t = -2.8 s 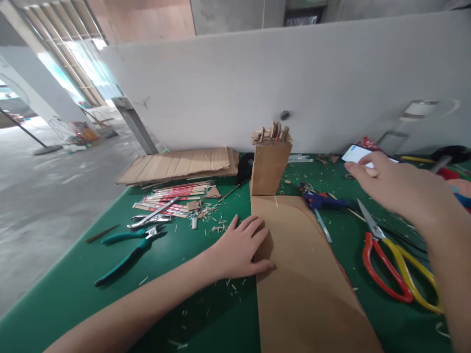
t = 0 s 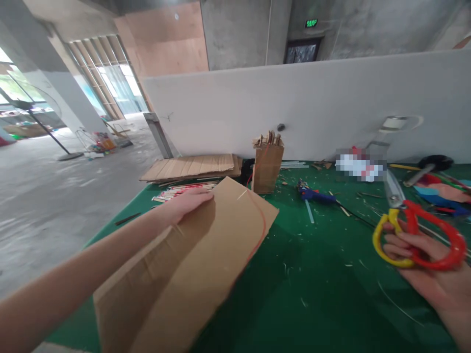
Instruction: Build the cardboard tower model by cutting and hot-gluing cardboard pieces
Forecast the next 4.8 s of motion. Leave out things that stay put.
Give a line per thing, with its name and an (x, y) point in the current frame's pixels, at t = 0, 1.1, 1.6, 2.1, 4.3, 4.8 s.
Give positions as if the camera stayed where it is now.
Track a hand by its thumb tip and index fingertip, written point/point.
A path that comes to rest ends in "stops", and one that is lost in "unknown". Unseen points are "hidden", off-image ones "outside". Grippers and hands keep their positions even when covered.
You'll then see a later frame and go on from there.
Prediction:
flat brown cardboard sheet: (195, 257) hidden hidden (140, 210) (177, 177) (183, 173)
red and yellow scissors: (406, 224) (351, 242) (346, 248) (320, 230) hidden (305, 238)
right hand: (390, 236)/(395, 225) (347, 251)/(338, 246) (351, 255)/(335, 249) (334, 234)/(299, 222) unknown

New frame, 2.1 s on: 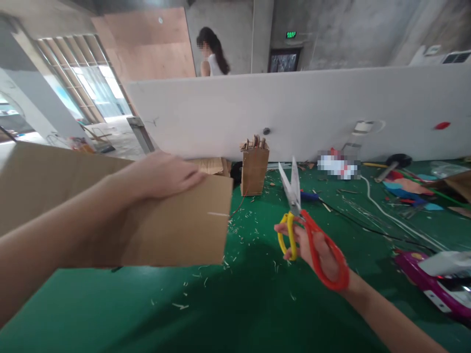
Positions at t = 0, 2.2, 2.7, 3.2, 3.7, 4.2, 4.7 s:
flat brown cardboard sheet: (125, 218) (165, 182) (171, 179) (174, 178) (185, 185) (186, 185) (184, 181)
red and yellow scissors: (303, 226) hidden (291, 234) stops
left hand: (204, 176)/(187, 178) (173, 202)/(175, 196) (188, 210)/(184, 199) (182, 207)/(183, 200) (187, 211)/(189, 203) stops

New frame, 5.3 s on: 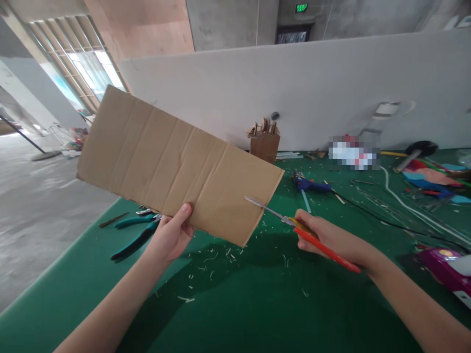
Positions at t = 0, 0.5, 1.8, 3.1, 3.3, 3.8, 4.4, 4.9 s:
flat brown cardboard sheet: (179, 167) (185, 171) (182, 169) (190, 172) (193, 174) (194, 175) (188, 171) (192, 170)
red and yellow scissors: (302, 230) (302, 234) (299, 235) (301, 235) (299, 234) (300, 236) (299, 239) (295, 239)
right hand: (293, 244)/(301, 233) (294, 246)/(302, 236) (291, 244)/(304, 241) (291, 249)/(308, 247) (289, 248)/(308, 247) (293, 253)/(308, 248) (289, 253)/(308, 251) (285, 250)/(303, 251)

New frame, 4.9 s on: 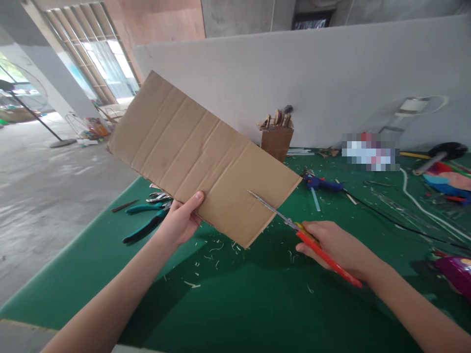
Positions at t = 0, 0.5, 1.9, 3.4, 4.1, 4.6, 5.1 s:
flat brown cardboard sheet: (202, 160) (192, 148) (259, 183) (449, 122) (431, 139) (436, 121) (365, 107)
red and yellow scissors: (303, 235) (299, 233) (335, 200) (470, 194) (457, 193) (464, 193) (405, 183)
cardboard tower model: (277, 139) (277, 139) hidden (294, 150) (266, 145) stops
left hand: (203, 193)/(202, 181) (194, 185)/(195, 180) (221, 175)/(227, 164) (274, 167)/(275, 156) (260, 172)/(255, 162) (253, 174)/(255, 161) (260, 155)/(259, 146)
right hand: (293, 246)/(311, 247) (296, 251)/(312, 245) (294, 212)/(286, 210) (413, 176)/(424, 184) (398, 179)/(408, 189) (402, 175)/(405, 183) (347, 179)/(349, 188)

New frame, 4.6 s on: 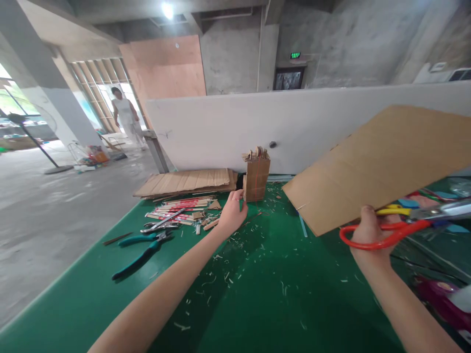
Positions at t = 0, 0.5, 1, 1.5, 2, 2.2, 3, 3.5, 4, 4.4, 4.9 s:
flat brown cardboard sheet: (375, 165) (318, 159) (244, 151) (249, 154) (253, 157) (252, 155) (253, 158) (254, 163) (258, 161) (265, 161) (272, 152)
red and yellow scissors: (408, 222) (359, 215) (307, 230) (302, 238) (296, 247) (296, 244) (297, 247) (298, 247) (295, 252) (295, 253) (301, 250)
left hand: (245, 204)/(246, 191) (246, 192)/(246, 184) (214, 181)/(215, 174) (212, 185)/(215, 178) (214, 188)/(217, 180) (216, 187)/(218, 179) (215, 189)/(218, 182) (217, 192)/(220, 183) (215, 191)/(219, 182) (218, 192)/(222, 182) (220, 190)/(224, 180)
right hand: (363, 206)/(368, 212) (318, 211)/(322, 218) (296, 239)/(308, 237) unknown

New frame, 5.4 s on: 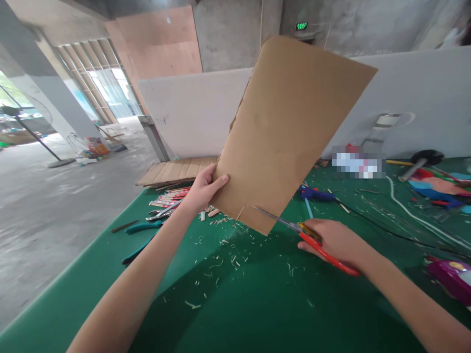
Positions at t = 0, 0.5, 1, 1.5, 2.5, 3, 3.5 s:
flat brown cardboard sheet: (286, 133) (285, 136) (291, 134) (296, 131) (292, 125) (290, 125) (294, 113)
red and yellow scissors: (307, 235) (304, 236) (303, 235) (304, 236) (297, 236) stops
right hand: (297, 244)/(310, 241) (295, 244)/(306, 240) (294, 245)/(306, 241) (294, 243)/(306, 240) (291, 238)/(298, 241) (295, 237)/(294, 234) (292, 239)/(301, 241)

